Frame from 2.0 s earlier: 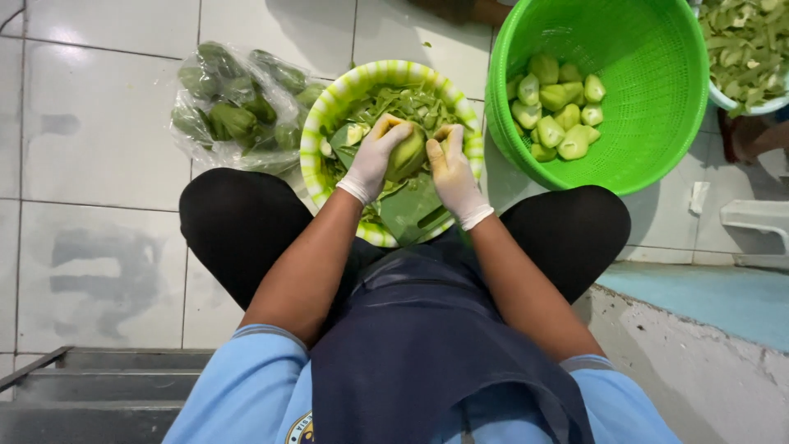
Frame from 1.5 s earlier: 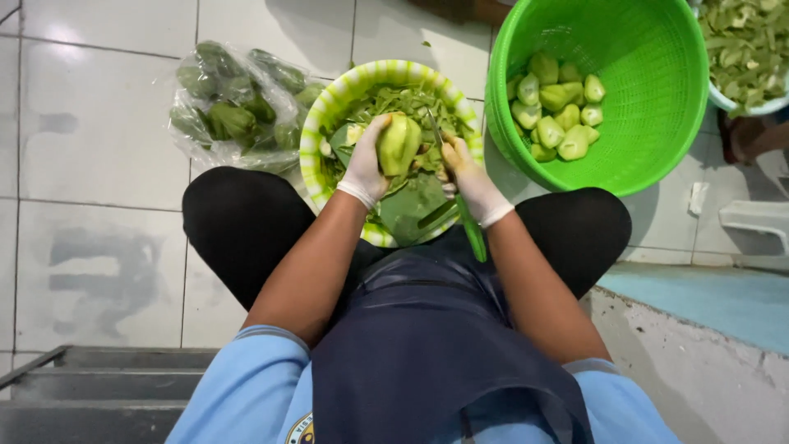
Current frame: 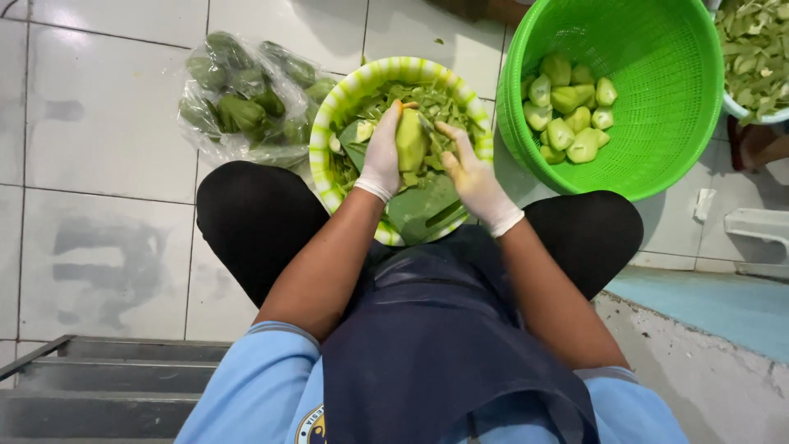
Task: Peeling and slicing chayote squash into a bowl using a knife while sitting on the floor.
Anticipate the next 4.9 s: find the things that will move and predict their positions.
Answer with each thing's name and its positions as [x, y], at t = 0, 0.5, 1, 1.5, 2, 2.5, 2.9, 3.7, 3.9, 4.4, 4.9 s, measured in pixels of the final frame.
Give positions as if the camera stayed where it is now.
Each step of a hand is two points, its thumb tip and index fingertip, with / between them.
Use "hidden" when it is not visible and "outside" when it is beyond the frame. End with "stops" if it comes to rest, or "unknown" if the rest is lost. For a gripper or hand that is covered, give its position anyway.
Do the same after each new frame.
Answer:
green-handled knife: [438, 138] [431, 137] [477, 204] [466, 211] [459, 219] [419, 164] [422, 153] [464, 181] [465, 190] [441, 164] [447, 151]
peeled chayote: [411, 141] [414, 146] [407, 125] [390, 112] [388, 132] [405, 142] [408, 151] [423, 146] [418, 147] [416, 150] [422, 159]
left hand: [398, 102]/[414, 106] [407, 109]/[408, 121] [431, 127]/[399, 103] [422, 144]/[390, 84] [409, 157]/[390, 104] [410, 163]/[401, 122] [419, 172]/[411, 131] [430, 145]/[412, 116] [449, 175]/[424, 120] [442, 177]/[417, 129] [439, 187]/[425, 131]
right hand: [440, 155]/[436, 125] [432, 152]/[429, 123] [456, 151]/[460, 148] [446, 161]/[443, 136] [440, 166]/[429, 147] [414, 174]/[424, 126] [423, 167]/[426, 136] [475, 133]/[441, 165] [463, 151]/[443, 131] [440, 174]/[439, 129] [451, 158]/[442, 143]

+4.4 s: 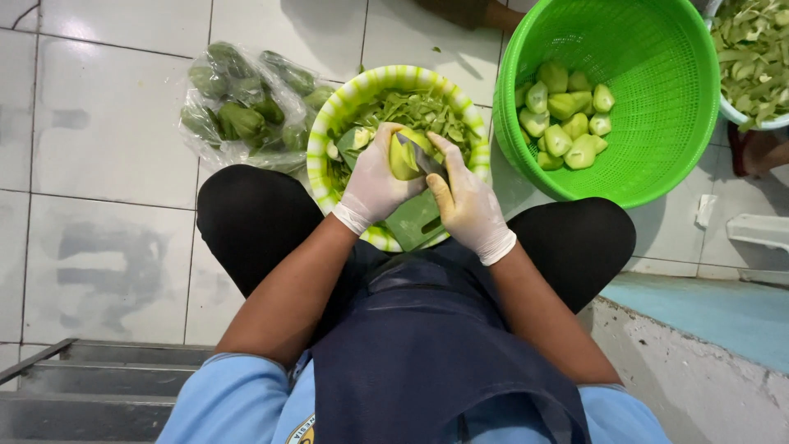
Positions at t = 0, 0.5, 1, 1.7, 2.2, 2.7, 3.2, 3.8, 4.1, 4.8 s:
green-handled knife: [432, 168] [438, 155] [433, 168] [456, 178] [458, 172] [443, 185] [444, 193] [429, 177] [429, 173] [464, 189]
peeled chayote: [408, 154] [414, 163] [414, 163] [420, 168] [424, 182] [418, 169] [422, 170] [419, 183] [418, 189] [419, 175]
left hand: [434, 181]/[409, 133] [432, 190]/[417, 135] [428, 191]/[413, 138] [438, 192]/[418, 131] [423, 173]/[434, 148] [439, 200]/[426, 147] [429, 194]/[425, 143] [420, 201]/[424, 153] [418, 206]/[419, 164] [431, 192]/[422, 151]
right hand: [431, 177]/[429, 134] [441, 162]/[432, 147] [441, 179]/[433, 148] [460, 162]/[444, 154] [462, 175]/[444, 147] [454, 199]/[447, 149] [437, 204]/[440, 146] [431, 187]/[433, 163] [429, 177]/[429, 167] [460, 151]/[448, 136]

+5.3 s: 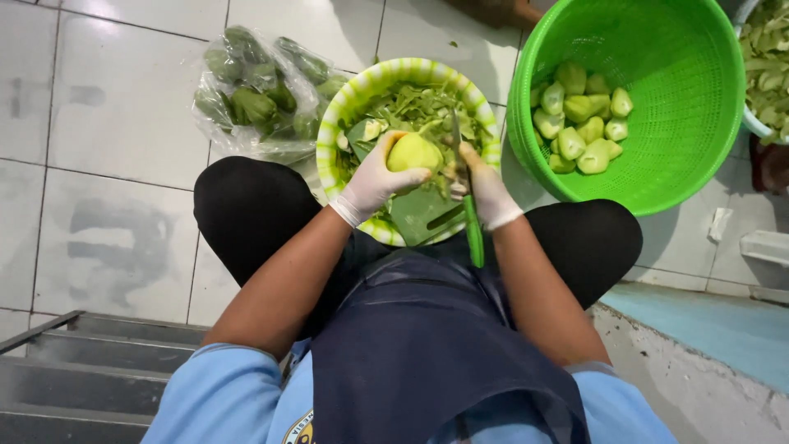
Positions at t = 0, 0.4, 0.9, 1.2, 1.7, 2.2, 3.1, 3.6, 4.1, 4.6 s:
green-handled knife: [466, 187] [447, 184] [451, 172] [448, 170] [437, 162] [462, 208] [441, 168] [463, 182] [438, 189] [451, 190]
peeled chayote: [413, 155] [421, 165] [428, 175] [427, 172] [419, 173] [411, 142] [431, 209] [399, 190] [383, 194] [386, 185]
green cutting board: [417, 207] [417, 207] [417, 207] [417, 207] [417, 207] [417, 207] [417, 207] [417, 207] [401, 163] [406, 163]
left hand: [434, 176]/[413, 136] [440, 198]/[428, 144] [449, 209]/[435, 156] [431, 199]/[424, 149] [423, 200]/[416, 152] [431, 165]/[411, 117] [431, 232]/[446, 177] [401, 208]/[393, 155] [384, 214]/[375, 189] [401, 196]/[381, 176]
right hand: [463, 139]/[443, 142] [437, 196]/[446, 148] [437, 176]/[457, 137] [441, 177]/[444, 137] [437, 172]/[440, 145] [430, 171]/[438, 190] [449, 191]/[452, 157] [470, 204]/[475, 177] [431, 187]/[423, 184] [454, 188]/[449, 186]

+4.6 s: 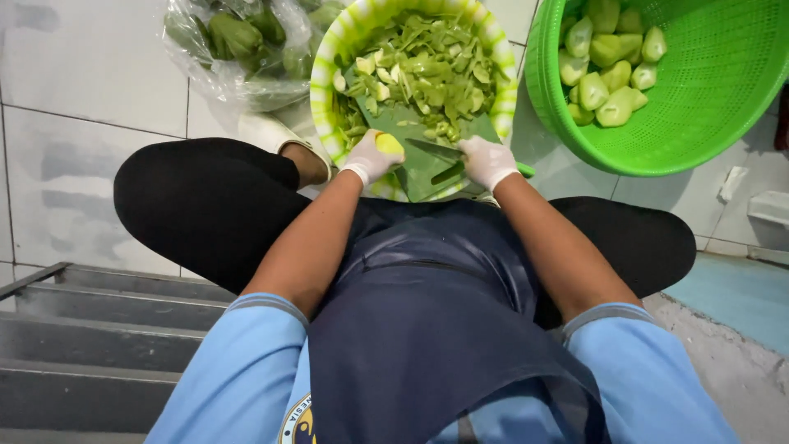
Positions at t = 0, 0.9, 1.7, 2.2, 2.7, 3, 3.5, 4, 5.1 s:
green-handled knife: [461, 155] [454, 170] [449, 152] [442, 151] [441, 153] [440, 154] [443, 156] [442, 161] [442, 164]
peeled chayote: [388, 147] [411, 138] [423, 136] [425, 138] [426, 140] [425, 139] [432, 148] [431, 150] [427, 144]
green cutting board: [422, 146] [453, 153] stops
left hand: [406, 161]/[384, 135] [422, 122]/[402, 120] [421, 132]/[408, 128] [428, 140]/[413, 137] [428, 143]/[414, 139] [424, 142]/[408, 137] [421, 148]/[409, 143] [434, 147]/[412, 142] [430, 140]/[409, 130]
right hand: [465, 154]/[459, 149] [447, 166]/[449, 166] [450, 163]/[451, 154] [456, 170]/[455, 156] [458, 179]/[452, 155] [457, 180]/[451, 157] [461, 181]/[455, 160] [457, 182]/[453, 164] [455, 187]/[456, 164]

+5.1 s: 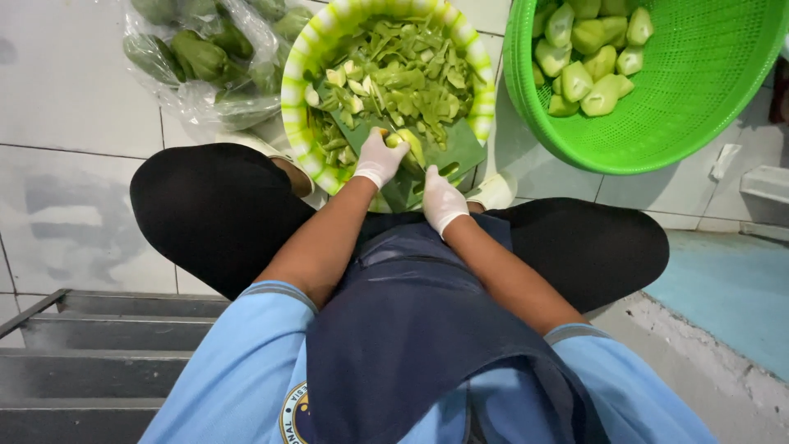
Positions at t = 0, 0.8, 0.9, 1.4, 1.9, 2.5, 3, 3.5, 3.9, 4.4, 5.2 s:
green-handled knife: [422, 165] [433, 146] [450, 143] [479, 146] [438, 148] [414, 152] [382, 156] [355, 127] [388, 156] [422, 157] [371, 136]
peeled chayote: [406, 147] [403, 150] [405, 150] [412, 137] [391, 105] [336, 81] [335, 83] [338, 92] [349, 94] [334, 89] [348, 99]
peeled chayote half: hidden [424, 128] [424, 128] [424, 128] [409, 145] [404, 149] stops
left hand: [407, 143]/[387, 134] [408, 153]/[390, 135] [410, 156]/[391, 135] [426, 143]/[412, 121] [393, 110]/[379, 87] [303, 54]/[329, 45] [289, 46]/[322, 41] [290, 56]/[325, 59] [298, 59]/[332, 66] [277, 53]/[323, 52] [315, 65]/[335, 61]
right hand: [436, 188]/[436, 164] [435, 154]/[443, 145] [451, 156]/[458, 142] [473, 145]/[473, 129] [415, 116]/[416, 129] [390, 136]/[386, 77] [362, 161]/[359, 101] [361, 140]/[364, 103] [375, 117]/[367, 96] [401, 125]/[399, 83] [374, 149]/[360, 106]

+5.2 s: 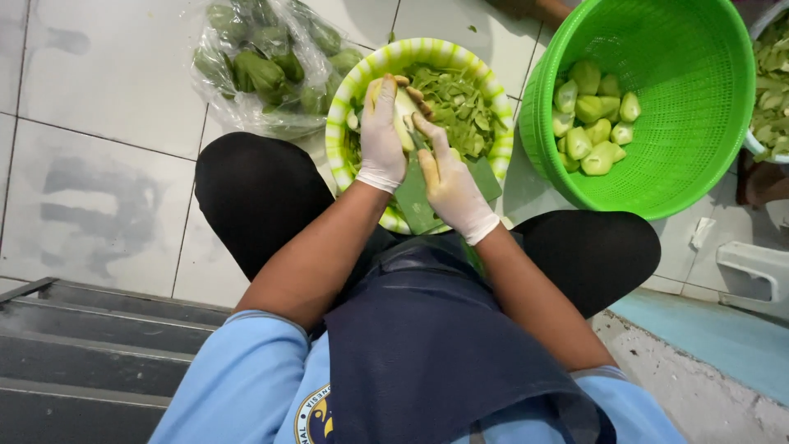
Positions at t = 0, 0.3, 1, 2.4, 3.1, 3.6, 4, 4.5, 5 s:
green-handled knife: [422, 148] [443, 184] [467, 186] [526, 210] [488, 195] [432, 164] [424, 152] [447, 192] [435, 167]
peeled chayote: [403, 116] [404, 116] [402, 127] [580, 131] stops
peeled chayote half: [440, 168] [440, 168] [440, 168] [427, 180] [436, 80] [401, 87] [400, 91] [403, 102] [402, 99]
left hand: [384, 82]/[401, 81] [384, 81]/[404, 83] [381, 86]/[391, 94] [418, 192]/[432, 170] [405, 40]/[432, 44] [378, 42]/[418, 36] [401, 59]/[416, 48] [391, 58]/[406, 48] [378, 56]/[395, 51]
right hand: [423, 160]/[416, 121] [431, 150]/[418, 120] [448, 150]/[444, 137] [574, 158]/[538, 140] [480, 138]/[464, 100] [425, 160]/[431, 102] [422, 156]/[422, 106] [435, 141]/[422, 98] [422, 149]/[420, 104]

